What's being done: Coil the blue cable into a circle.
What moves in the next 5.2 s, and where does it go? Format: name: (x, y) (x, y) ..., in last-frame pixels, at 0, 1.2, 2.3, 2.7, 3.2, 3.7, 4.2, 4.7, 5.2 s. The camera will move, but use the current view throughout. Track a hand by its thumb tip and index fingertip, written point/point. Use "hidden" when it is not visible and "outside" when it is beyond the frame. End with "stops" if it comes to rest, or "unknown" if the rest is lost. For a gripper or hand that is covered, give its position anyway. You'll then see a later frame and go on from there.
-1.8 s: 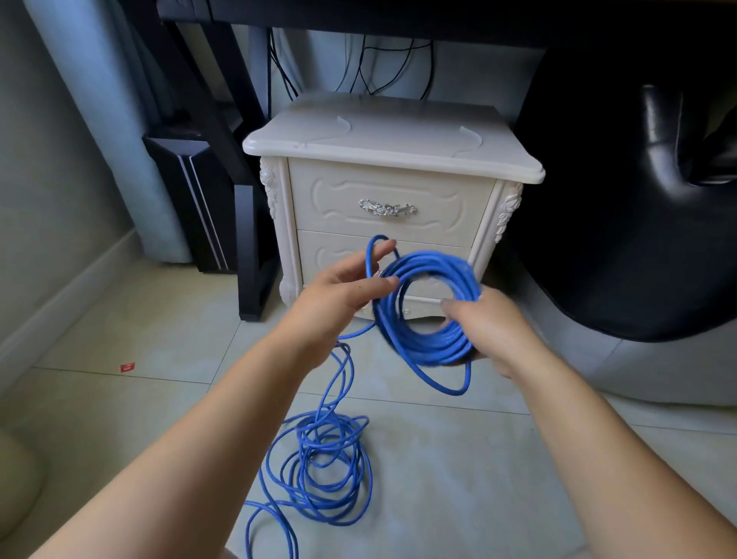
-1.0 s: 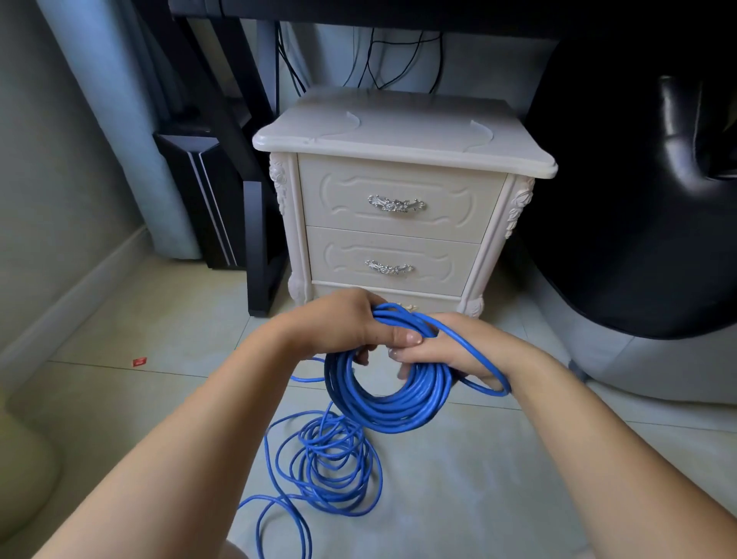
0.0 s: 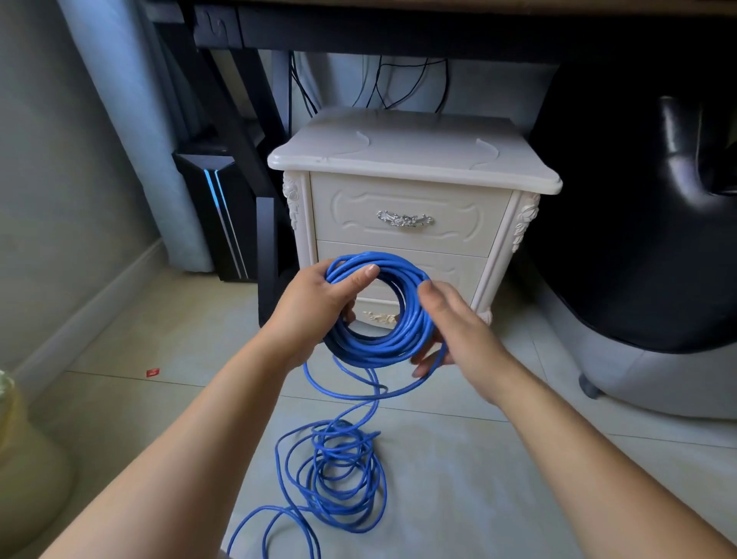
blue cable: (378, 350) (405, 347) (410, 359) (401, 334) (405, 354) (408, 353) (409, 337) (409, 367) (402, 339)
left hand: (376, 264)/(367, 283) (395, 287)/(404, 271) (398, 302)/(399, 300) (385, 274)/(386, 288) (397, 312)/(405, 250) (397, 289)/(395, 290) (397, 278)/(398, 284) (412, 311)/(417, 294) (389, 272)/(384, 278)
right hand: (411, 285)/(406, 290) (415, 310)/(420, 291) (421, 310)/(416, 281) (403, 306)/(413, 294) (429, 318)/(423, 304) (412, 313)/(422, 295) (413, 311)/(428, 298) (432, 323)/(418, 303) (409, 300)/(419, 290)

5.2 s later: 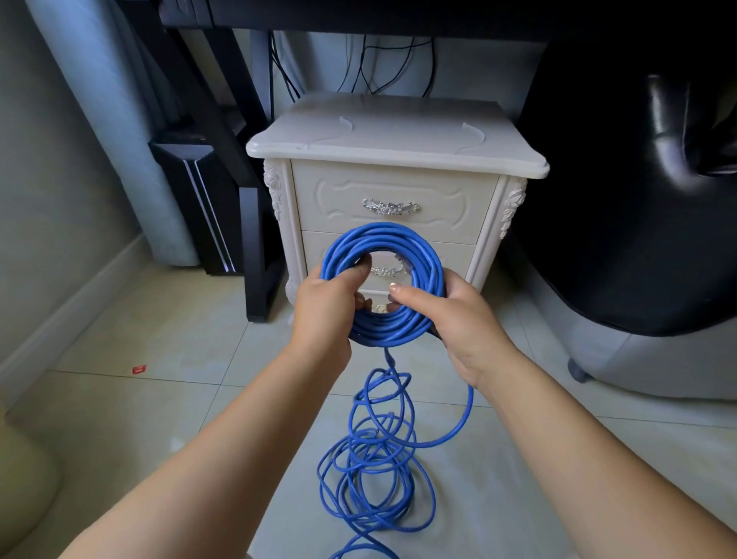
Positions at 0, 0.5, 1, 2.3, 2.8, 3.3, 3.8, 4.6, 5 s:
blue cable: (385, 330) (452, 296) (453, 312) (349, 334) (377, 359) (375, 336) (399, 331) (380, 338) (401, 337)
left hand: (371, 261)/(365, 267) (416, 338)/(419, 335) (368, 281)/(379, 279) (340, 265)/(343, 252) (375, 289)/(391, 263) (364, 263)/(374, 235) (383, 279)/(381, 251) (363, 270)/(360, 264) (374, 247)/(383, 268)
right hand: (391, 289)/(402, 278) (455, 278)/(463, 275) (478, 282)/(481, 269) (501, 272)/(499, 276) (378, 317)/(381, 282) (386, 304)/(396, 296) (410, 306)/(414, 278) (380, 299)/(391, 281) (414, 304)/(426, 285)

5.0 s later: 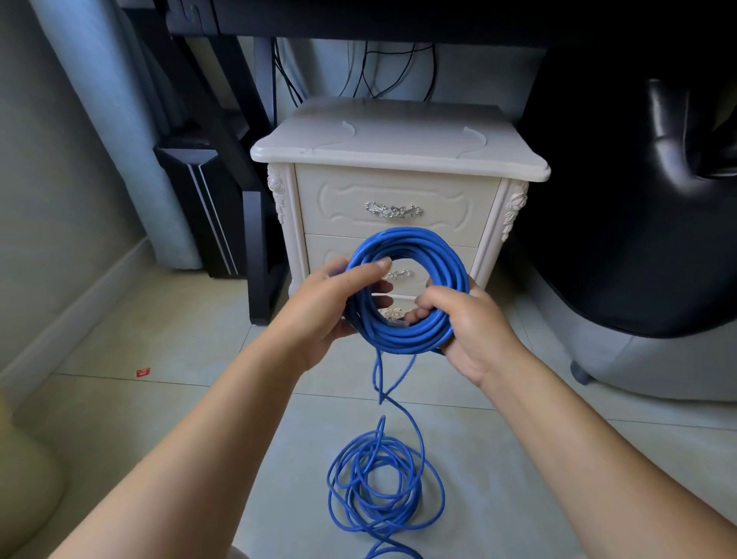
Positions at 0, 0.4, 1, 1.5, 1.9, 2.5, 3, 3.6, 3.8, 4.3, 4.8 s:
blue cable: (405, 339) (431, 321) (482, 300) (436, 327) (400, 353) (388, 331) (408, 338) (430, 327) (439, 320) (411, 343) (397, 374)
left hand: (379, 250)/(387, 271) (404, 302)/(418, 320) (369, 288)/(385, 288) (389, 277)/(382, 244) (385, 283)/(385, 280) (363, 268)/(364, 263) (394, 288)/(389, 276) (383, 270)/(392, 281) (396, 305)/(412, 315) (409, 289)/(399, 287) (372, 316)/(373, 302)
right hand: (418, 306)/(430, 288) (436, 292)/(454, 290) (483, 281)/(496, 268) (455, 295)/(459, 273) (409, 310)/(413, 281) (399, 280)/(417, 292) (419, 306)/(432, 290) (438, 303)/(456, 287) (446, 296)/(452, 287) (418, 317)/(426, 298) (461, 265)/(448, 304)

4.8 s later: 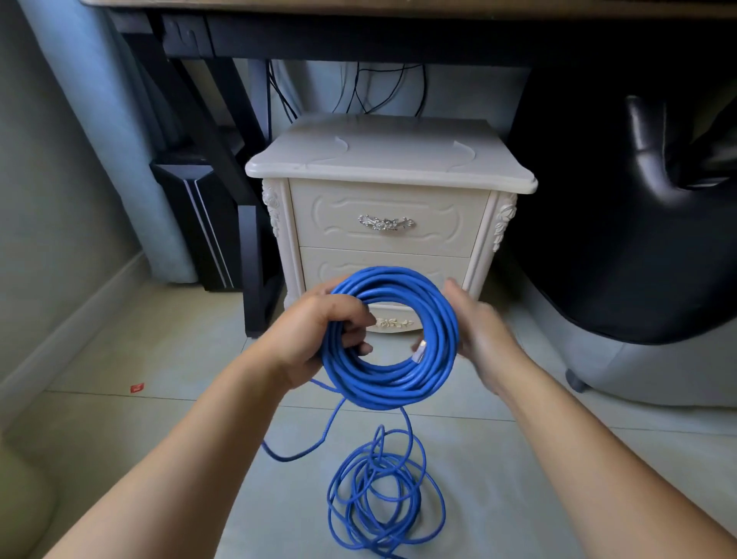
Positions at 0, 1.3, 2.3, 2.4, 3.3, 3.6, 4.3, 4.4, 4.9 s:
blue cable: (389, 386) (355, 343) (386, 381) (386, 384) (404, 342) (431, 334) (392, 399) (392, 400) (381, 402)
left hand: (364, 329)/(365, 315) (331, 295)/(329, 274) (373, 325)/(401, 284) (372, 324)/(400, 285) (406, 307)/(358, 260) (420, 323)/(387, 346) (357, 277)/(392, 300) (363, 274)/(392, 314) (362, 345)/(396, 316)
right hand: (451, 277)/(440, 316) (369, 317)/(372, 313) (399, 324)/(404, 299) (398, 325)/(401, 301) (420, 316)/(426, 299) (454, 313)/(458, 293) (414, 348)/(397, 315) (415, 347)/(396, 314) (395, 308)/(398, 322)

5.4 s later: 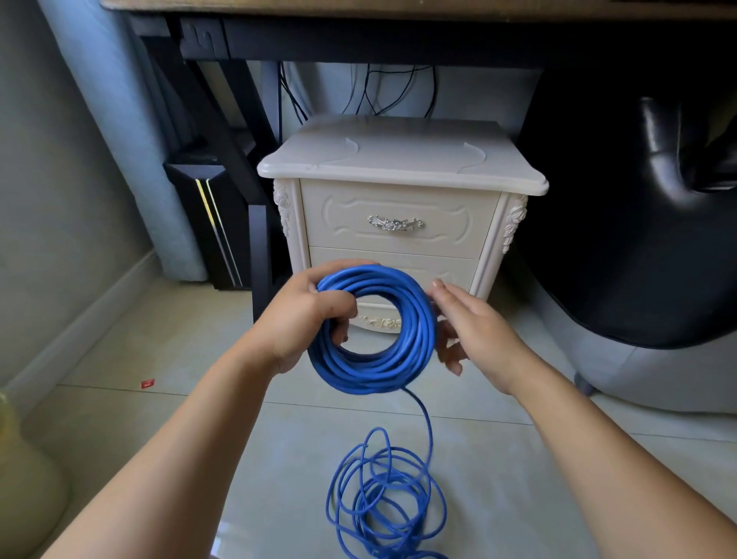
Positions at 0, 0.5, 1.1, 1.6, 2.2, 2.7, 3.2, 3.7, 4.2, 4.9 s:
blue cable: (373, 372) (377, 349) (393, 379) (387, 347) (407, 333) (397, 366) (387, 348) (401, 343) (394, 371) (383, 340)
left hand: (345, 311)/(376, 272) (350, 298)/(371, 247) (384, 333)/(406, 273) (369, 289)/(372, 277) (393, 285)/(382, 284) (391, 319)/(400, 285) (371, 282)/(365, 273) (390, 295)/(377, 291) (390, 322)/(395, 305) (371, 284)/(366, 286)
right hand: (427, 282)/(406, 299) (385, 315)/(386, 293) (409, 340)/(407, 310) (396, 321)/(410, 298) (422, 301)/(434, 281) (413, 323)/(401, 292) (393, 298)/(404, 285) (406, 319)/(416, 298) (412, 333)/(397, 305) (382, 317)/(402, 297)

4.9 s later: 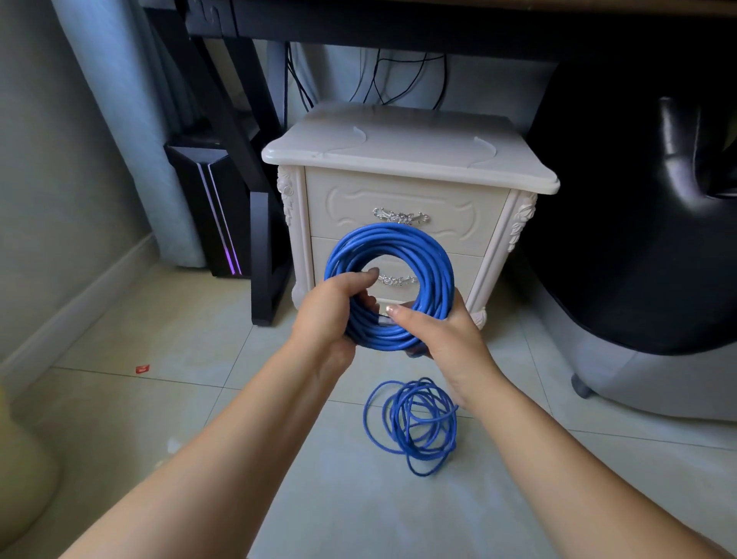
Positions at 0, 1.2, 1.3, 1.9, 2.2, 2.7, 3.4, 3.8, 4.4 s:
blue cable: (387, 335) (392, 342) (392, 345) (418, 349) (411, 371) (396, 342) (406, 366) (403, 374) (401, 347)
left hand: (377, 277)/(372, 279) (381, 280)/(371, 271) (378, 279)/(372, 272) (411, 304)/(396, 271) (394, 329)/(398, 289) (376, 289)/(367, 271) (399, 326)/(405, 269) (390, 312)/(387, 303) (389, 302)/(388, 304)
right hand: (387, 312)/(408, 292) (413, 286)/(416, 280) (413, 285)/(416, 280) (431, 320)/(431, 279) (426, 328)/(409, 296) (405, 310)/(414, 290) (428, 321)/(422, 301) (407, 308)/(418, 280) (414, 323)/(425, 297)

